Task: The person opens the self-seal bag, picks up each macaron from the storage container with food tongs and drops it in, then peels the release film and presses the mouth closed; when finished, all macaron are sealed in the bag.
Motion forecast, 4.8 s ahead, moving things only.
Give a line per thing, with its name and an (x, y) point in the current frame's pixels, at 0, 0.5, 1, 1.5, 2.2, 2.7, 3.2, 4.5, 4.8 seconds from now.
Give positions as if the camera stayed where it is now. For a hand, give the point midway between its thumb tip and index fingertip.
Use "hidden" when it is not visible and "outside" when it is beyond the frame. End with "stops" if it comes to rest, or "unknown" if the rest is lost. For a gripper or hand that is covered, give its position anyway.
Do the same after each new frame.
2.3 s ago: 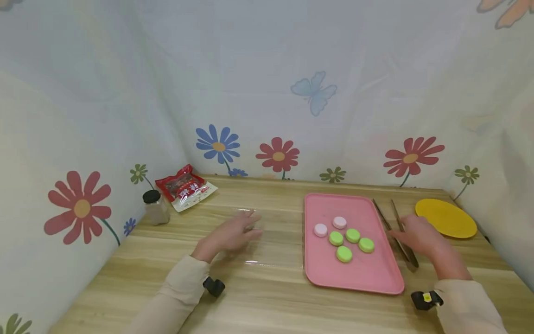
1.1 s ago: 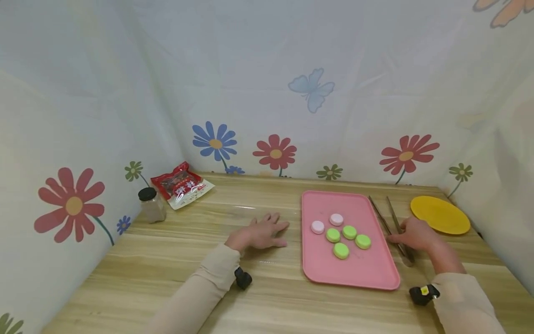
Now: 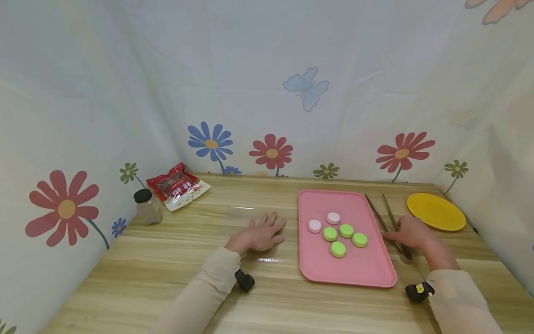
metal food tongs: (389, 229) (389, 229) (389, 229) (389, 229) (389, 229) (389, 229) (389, 229) (393, 219) (391, 211)
right hand: (382, 233) (382, 232) (383, 231) (382, 231) (382, 230) (382, 230) (383, 230) (393, 235) (388, 221)

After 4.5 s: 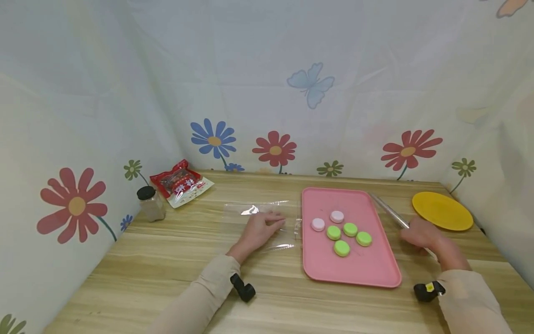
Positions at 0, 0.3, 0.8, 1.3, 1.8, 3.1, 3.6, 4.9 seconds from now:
metal food tongs: (398, 218) (396, 210) (380, 219) (378, 217) (373, 219) (329, 224) (316, 218) (325, 219)
pink macaron: (337, 216) (337, 216) (337, 216) (337, 216) (336, 216) (291, 226) hidden (288, 221)
left hand: (280, 218) (280, 215) (280, 215) (280, 213) (280, 212) (279, 209) (280, 211) (274, 207)
right hand: (397, 234) (392, 220) (376, 227) (376, 224) (370, 225) (329, 231) (318, 226) (324, 227)

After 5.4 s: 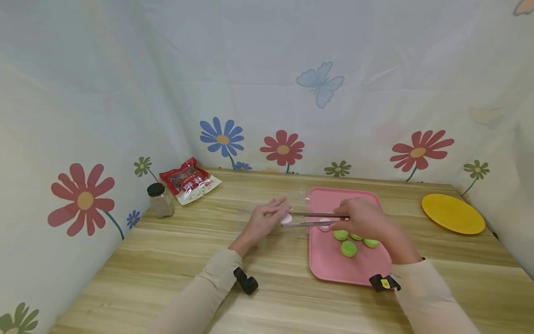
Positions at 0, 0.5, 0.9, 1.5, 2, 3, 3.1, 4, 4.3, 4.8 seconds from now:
clear self-seal plastic bag: (275, 223) (273, 223) (271, 230) (272, 234) (277, 227) (278, 226) stops
metal food tongs: (325, 219) (325, 219) (325, 219) (321, 223) (314, 224) (308, 223) (308, 224) (313, 222) (320, 224) (316, 222)
left hand: (284, 208) (279, 203) (280, 213) (281, 214) (290, 220) (301, 222) (303, 222) (290, 212) (291, 212) (297, 217)
right hand: (327, 228) (323, 226) (323, 226) (321, 230) (319, 231) (310, 231) (310, 231) (315, 227) (325, 230) (319, 226)

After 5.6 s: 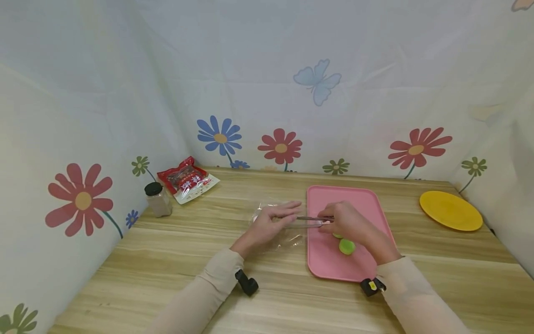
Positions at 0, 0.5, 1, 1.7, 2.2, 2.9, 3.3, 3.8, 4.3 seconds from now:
metal food tongs: (309, 221) (316, 219) (367, 218) (369, 224) (381, 229) (385, 227) (361, 215) (314, 215) (303, 211)
green macaron: (339, 233) (339, 233) (339, 233) (339, 233) (341, 228) (342, 225) (319, 210) (274, 212) (270, 214)
left hand: (293, 212) (289, 208) (287, 205) (282, 207) (282, 206) (282, 205) (282, 205) (284, 208) (285, 208)
right hand: (312, 224) (318, 223) (377, 222) (379, 229) (392, 232) (396, 229) (373, 219) (324, 218) (308, 219)

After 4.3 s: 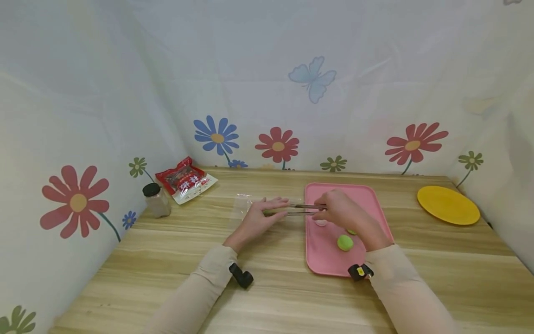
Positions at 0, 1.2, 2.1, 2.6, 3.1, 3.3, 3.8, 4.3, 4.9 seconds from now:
metal food tongs: (300, 209) (298, 210) (311, 210) (360, 208) (394, 211) (400, 208) (412, 232) (414, 235) (411, 230)
green macaron: (267, 212) (258, 203) (258, 203) (258, 204) (258, 205) (257, 205) (255, 205) hidden hidden
right hand: (306, 217) (302, 217) (320, 220) (369, 217) (403, 224) (408, 222) (425, 238) stops

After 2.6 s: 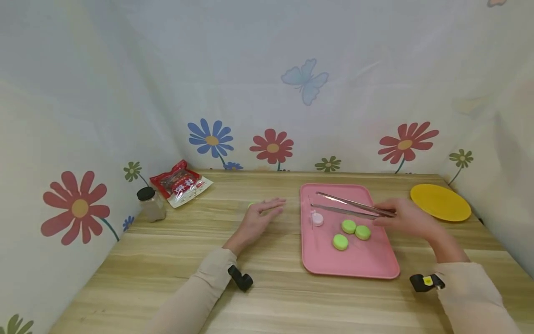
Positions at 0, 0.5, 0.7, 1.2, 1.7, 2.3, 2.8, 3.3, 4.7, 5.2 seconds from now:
metal food tongs: (353, 207) (386, 209) (392, 207) (404, 230) (406, 233) (403, 228) (407, 238) (403, 236) (324, 218) (308, 222)
green macaron: (362, 232) (362, 232) (362, 232) (362, 232) (363, 232) (360, 227) (362, 232) (362, 232) (284, 220) (269, 232)
right hand: (362, 216) (395, 222) (400, 220) (417, 235) (420, 236) (418, 234) (422, 239) (417, 239) (333, 224) (316, 226)

